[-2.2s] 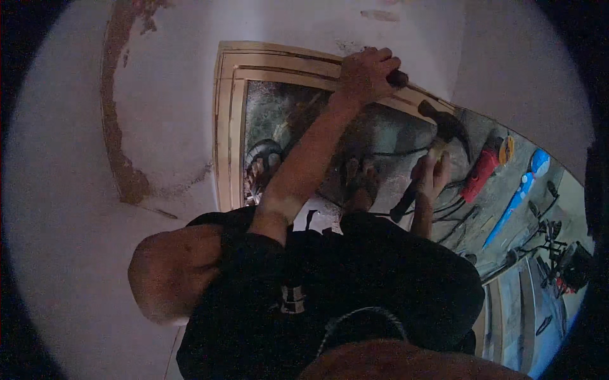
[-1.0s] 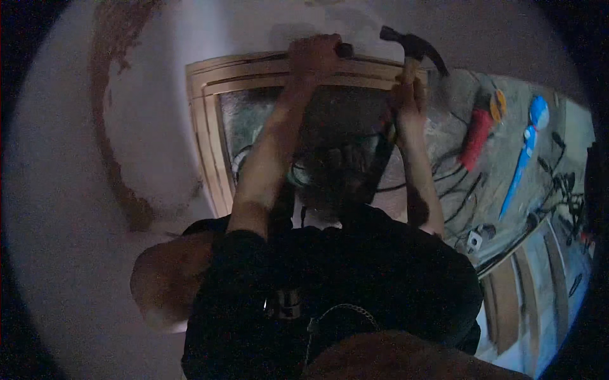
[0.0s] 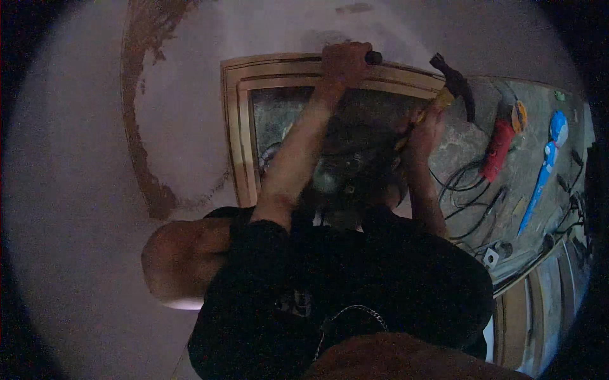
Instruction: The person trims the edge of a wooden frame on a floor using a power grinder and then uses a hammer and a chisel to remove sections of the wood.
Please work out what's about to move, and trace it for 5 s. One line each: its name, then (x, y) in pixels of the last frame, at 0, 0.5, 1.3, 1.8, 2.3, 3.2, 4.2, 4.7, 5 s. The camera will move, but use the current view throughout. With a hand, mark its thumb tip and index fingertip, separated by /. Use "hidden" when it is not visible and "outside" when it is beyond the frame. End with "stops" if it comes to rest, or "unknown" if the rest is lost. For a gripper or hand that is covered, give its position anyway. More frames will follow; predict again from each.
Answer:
claw hammer with yellow and black handle: (436, 106) (407, 110) (408, 102) (411, 103) (409, 103) (407, 102) (379, 96) (366, 94) (368, 92)
chisel with dark handle: (348, 58) (350, 61) (341, 62) (341, 63) (338, 62) (334, 61) (297, 60) (292, 61) (290, 61)
left hand: (369, 65)/(365, 48) (376, 70)/(366, 50) (369, 65)/(366, 50) (361, 59)/(363, 50) (361, 61)/(361, 51) (352, 62)/(352, 48) (329, 62)/(322, 47) (325, 65)/(312, 50) (317, 62)/(314, 51)
right hand: (433, 102)/(417, 105) (406, 109)/(394, 118) (407, 97)/(399, 104) (415, 96)/(405, 104) (410, 95)/(400, 103) (406, 95)/(396, 103) (379, 87)/(369, 95) (365, 86)/(358, 96) (365, 83)/(357, 94)

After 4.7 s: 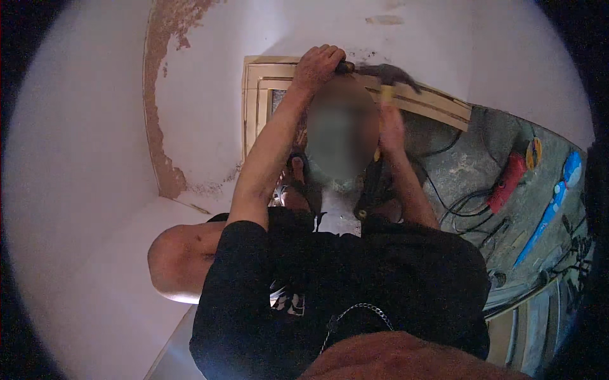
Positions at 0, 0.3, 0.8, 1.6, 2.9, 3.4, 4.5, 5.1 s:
claw hammer with yellow and black handle: (384, 109) (386, 107) (375, 105) (377, 104) (415, 116) (429, 116) (427, 123) (428, 125)
chisel with dark handle: (316, 66) (313, 65) (305, 64) (297, 65) (355, 86) (365, 76) (361, 72) (360, 72)
left hand: (347, 74)/(337, 56) (340, 69)/(338, 58) (327, 62)/(332, 56) (328, 67)/(321, 62) (387, 91)/(378, 84) (389, 86)/(381, 77) (385, 77)/(378, 69) (387, 81)/(377, 72)
right hand: (384, 101)/(376, 110) (385, 98)/(376, 107) (378, 94)/(369, 106) (379, 95)/(370, 104) (419, 108)/(407, 117) (435, 111)/(422, 120) (425, 116)/(413, 122) (424, 118)/(415, 124)

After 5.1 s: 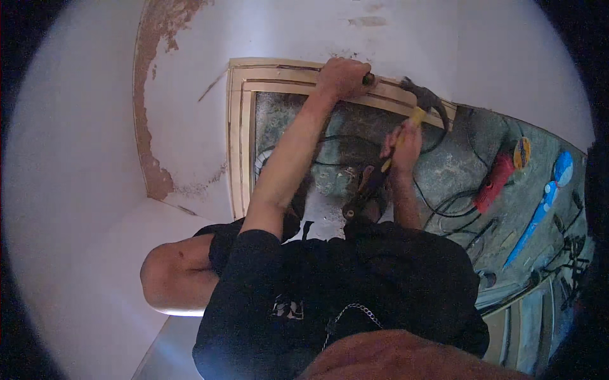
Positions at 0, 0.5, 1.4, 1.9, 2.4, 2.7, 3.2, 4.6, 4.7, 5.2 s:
claw hammer with yellow and black handle: (410, 125) (391, 119) (396, 121) (407, 120) (410, 119) (404, 118) (392, 119) (389, 115) (388, 116) (392, 108)
chisel with dark handle: (342, 73) (337, 73) (336, 72) (335, 71) (334, 72) (336, 71) (330, 70) (324, 71) (326, 71) (289, 64)
left hand: (369, 82)/(359, 73) (370, 84)/(360, 73) (370, 88)/(361, 67) (369, 90)/(359, 65) (364, 86)/(360, 63) (369, 86)/(362, 62) (366, 87)/(356, 63) (359, 83)/(348, 61) (358, 83)/(347, 61) (330, 72)/(316, 54)
right hand: (406, 119)/(397, 124) (399, 113)/(389, 118) (401, 113)/(392, 120) (409, 113)/(398, 119) (407, 111)/(395, 116) (408, 111)/(398, 119) (398, 113)/(387, 119) (394, 108)/(383, 117) (393, 109)/(383, 118) (395, 103)/(382, 111)

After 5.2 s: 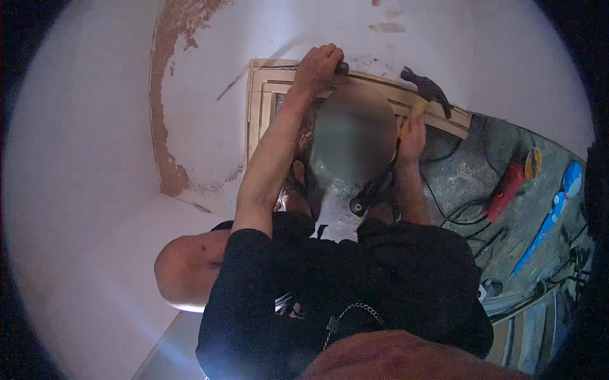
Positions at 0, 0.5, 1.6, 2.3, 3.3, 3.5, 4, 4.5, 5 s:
claw hammer with yellow and black handle: (412, 116) (425, 121) (401, 117) (399, 118) (398, 117) (409, 119) (392, 116) (416, 123) (388, 113)
chisel with dark handle: (314, 67) (340, 75) (342, 73) (341, 73) (339, 72) (339, 73) (332, 73) (332, 73) (317, 71)
left hand: (354, 78)/(341, 59) (383, 85)/(367, 72) (368, 78)/(367, 70) (369, 77)/(366, 68) (377, 86)/(363, 64) (373, 82)/(361, 65) (373, 92)/(356, 68) (370, 91)/(354, 69) (360, 87)/(340, 65)
right hand: (415, 112)/(402, 119) (431, 117)/(417, 120) (405, 114)/(394, 119) (403, 112)/(393, 122) (403, 109)/(392, 122) (406, 110)/(395, 121) (398, 110)/(388, 118) (410, 115)/(398, 120) (395, 107)/(385, 114)

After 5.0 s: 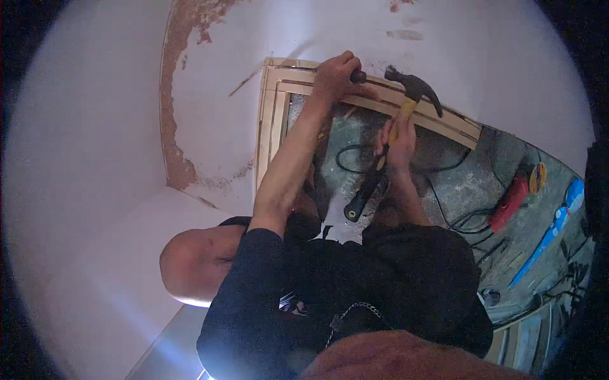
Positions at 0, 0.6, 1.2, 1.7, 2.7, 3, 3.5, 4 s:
claw hammer with yellow and black handle: (401, 120) (436, 130) (405, 120) (393, 119) (406, 122) (417, 122) (406, 122) (387, 120)
chisel with dark handle: (331, 73) (343, 73) (337, 74) (335, 74) (335, 74) (335, 74) (336, 74) (326, 74)
left hand: (374, 92)/(355, 69) (386, 90)/(369, 69) (378, 91)/(362, 74) (365, 79)/(361, 70) (374, 85)/(361, 71) (373, 98)/(361, 72) (372, 98)/(362, 68) (367, 92)/(356, 67)
right hand: (408, 114)/(398, 121) (437, 123)/(422, 126) (407, 114)/(396, 122) (408, 113)/(394, 124) (406, 113)/(396, 121) (414, 116)/(403, 123) (404, 113)/(395, 120) (390, 112)/(382, 121)

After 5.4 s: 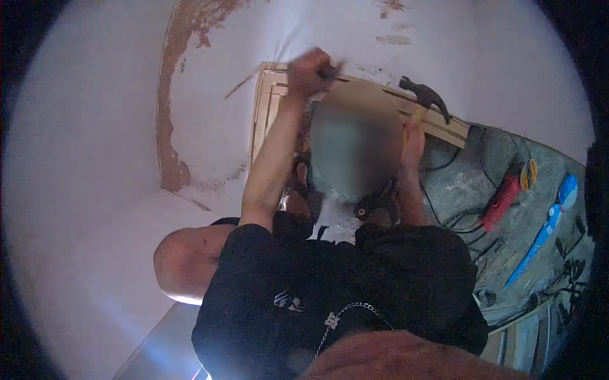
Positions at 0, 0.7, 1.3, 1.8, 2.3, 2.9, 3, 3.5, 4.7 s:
claw hammer with yellow and black handle: (414, 123) (415, 132) (414, 134) (411, 134) (412, 134) (414, 133) (409, 130) (401, 130) (410, 130)
chisel with dark handle: (306, 71) (236, 85) (203, 94) (257, 84) (266, 86) (316, 109) (306, 100) (307, 89) (321, 77)
left hand: (334, 65)/(320, 63) (264, 72)/(256, 68) (231, 74)/(224, 69) (281, 72)/(280, 64) (300, 85)/(295, 73) (339, 124)/(341, 111) (335, 113)/(332, 101) (341, 90)/(331, 86) (356, 87)/(339, 79)
right hand: (412, 118)/(400, 124) (421, 126)/(410, 130) (423, 130)/(411, 133) (419, 128)/(407, 133) (419, 129)/(406, 134) (418, 126)/(407, 132) (414, 124)/(404, 131) (406, 125)/(395, 132) (409, 126)/(399, 132)

